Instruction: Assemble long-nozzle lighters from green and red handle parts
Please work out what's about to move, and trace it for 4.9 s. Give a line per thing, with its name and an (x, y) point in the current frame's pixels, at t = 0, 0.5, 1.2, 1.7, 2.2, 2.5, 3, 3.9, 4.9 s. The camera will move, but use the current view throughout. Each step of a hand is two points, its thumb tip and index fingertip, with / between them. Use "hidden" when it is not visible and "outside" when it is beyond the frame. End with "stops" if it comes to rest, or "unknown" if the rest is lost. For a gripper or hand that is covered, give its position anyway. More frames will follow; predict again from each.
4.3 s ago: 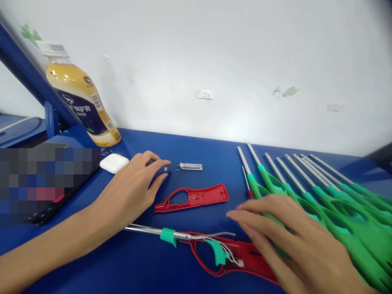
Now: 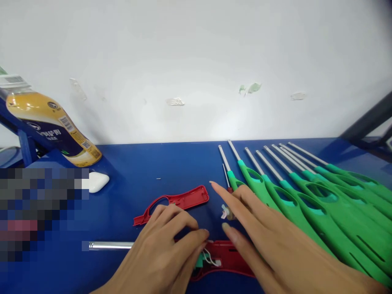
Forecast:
clear fuel tank: (232, 213) (223, 229) (222, 233) (223, 237) (222, 238) (222, 240) (219, 242) (214, 245) (217, 241)
small white valve lever: (224, 213) (211, 230) (209, 234) (207, 236) (207, 239) (207, 240) (205, 242) (201, 245) (205, 240)
left hand: (197, 234)/(207, 239) (188, 234)/(200, 240) (187, 232)/(203, 236) (187, 235)/(201, 242) (189, 238)/(202, 243) (184, 238)/(200, 246) (187, 238)/(202, 246) (190, 243)/(203, 250) (187, 239)/(200, 248)
right hand: (238, 229)/(215, 188) (236, 223)/(209, 220) (235, 231)/(208, 222) (233, 233)/(207, 229) (234, 238)/(205, 232) (235, 240)/(206, 235) (230, 241)/(206, 236) (226, 245)/(203, 240) (236, 240)/(210, 238)

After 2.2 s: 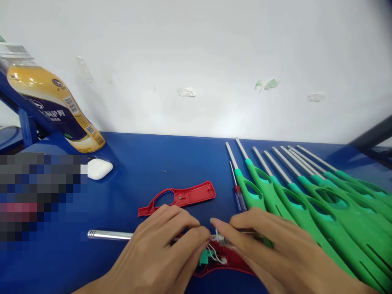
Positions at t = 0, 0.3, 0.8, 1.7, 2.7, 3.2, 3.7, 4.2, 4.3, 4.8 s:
clear fuel tank: (232, 237) (230, 238) (229, 240) (226, 243) (227, 239) (229, 236) (227, 240) (229, 232) (230, 235) (226, 239)
red handle half with metal nozzle and green trigger: (217, 254) (218, 255) (218, 256) (219, 258) (217, 259) (218, 260) stops
left hand: (197, 234)/(210, 240) (192, 233)/(208, 243) (196, 233)/(210, 242) (197, 239)/(212, 248) (195, 234)/(209, 245) (196, 226)/(209, 235) (198, 231)/(209, 242) (196, 225)/(210, 235) (197, 224)/(209, 236) (197, 226)/(206, 244)
right hand: (244, 238)/(213, 229) (244, 240)/(214, 232) (242, 241)/(215, 233) (241, 245)/(213, 237) (247, 239)/(219, 235) (237, 241)/(224, 229) (245, 235)/(218, 232) (235, 238)/(223, 226) (236, 240)/(225, 227) (228, 246)/(216, 235)

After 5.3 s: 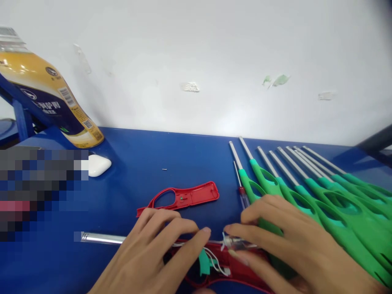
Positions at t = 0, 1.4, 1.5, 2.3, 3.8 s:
red handle half with metal nozzle and green trigger: (219, 263) (216, 252) stops
left hand: (210, 273)/(210, 235) (198, 253)/(203, 248) (199, 254)/(204, 247) (202, 254)/(210, 241) (196, 254)/(213, 255)
right hand: (246, 243)/(230, 236) (248, 245)/(227, 244) (251, 243)/(227, 240) (254, 242)/(229, 237) (242, 252)/(224, 234)

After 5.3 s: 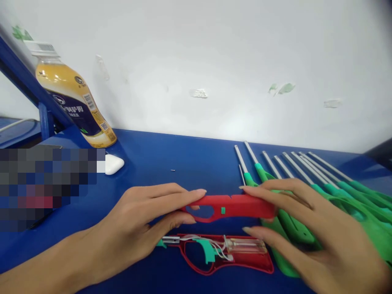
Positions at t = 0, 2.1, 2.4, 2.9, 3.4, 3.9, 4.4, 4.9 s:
red handle cover half: (223, 207) hidden (252, 213) (260, 214) (245, 210) (230, 243) (225, 252) (222, 250)
red handle half with metal nozzle and green trigger: (223, 252) (222, 251) (222, 250) (223, 250) (223, 251) (221, 260) (218, 264) (218, 263)
left hand: (187, 212)/(211, 194) (186, 233)/(189, 253) (187, 237)/(192, 252) (180, 228)/(200, 242) (158, 211)/(163, 227) (165, 240)/(203, 225) (162, 249)/(199, 237) (162, 258)/(196, 236)

